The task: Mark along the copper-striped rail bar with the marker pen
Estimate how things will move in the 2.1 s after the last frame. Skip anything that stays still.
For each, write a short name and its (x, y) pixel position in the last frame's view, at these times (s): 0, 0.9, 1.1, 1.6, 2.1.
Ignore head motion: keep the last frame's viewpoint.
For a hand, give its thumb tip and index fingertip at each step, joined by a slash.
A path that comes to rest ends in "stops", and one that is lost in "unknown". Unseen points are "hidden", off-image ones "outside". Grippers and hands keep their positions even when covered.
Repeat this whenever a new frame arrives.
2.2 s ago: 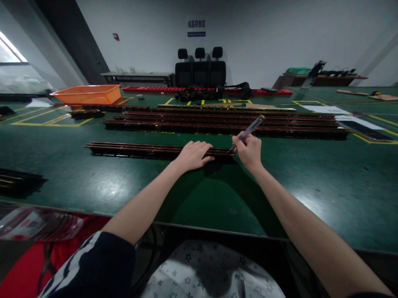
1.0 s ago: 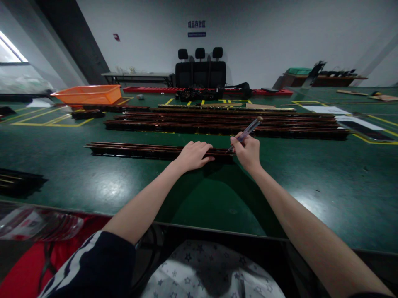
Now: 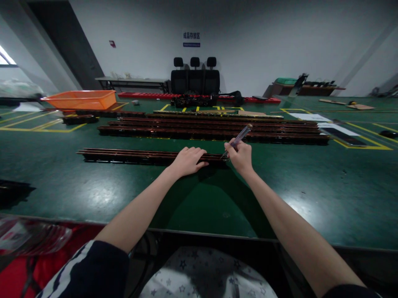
marker pen: (238, 139) (240, 138) (239, 138) (234, 149) (211, 160)
copper-striped black rail bar: (153, 157) (153, 157) (153, 158) (155, 157) (176, 158)
left hand: (208, 163)/(205, 154) (208, 162)/(206, 154) (208, 163)/(206, 153) (182, 163)/(180, 152) (197, 162)/(196, 153)
right hand: (226, 143)/(227, 151) (228, 143)/(229, 150) (228, 143)/(229, 149) (223, 140)/(222, 145) (204, 159)/(207, 160)

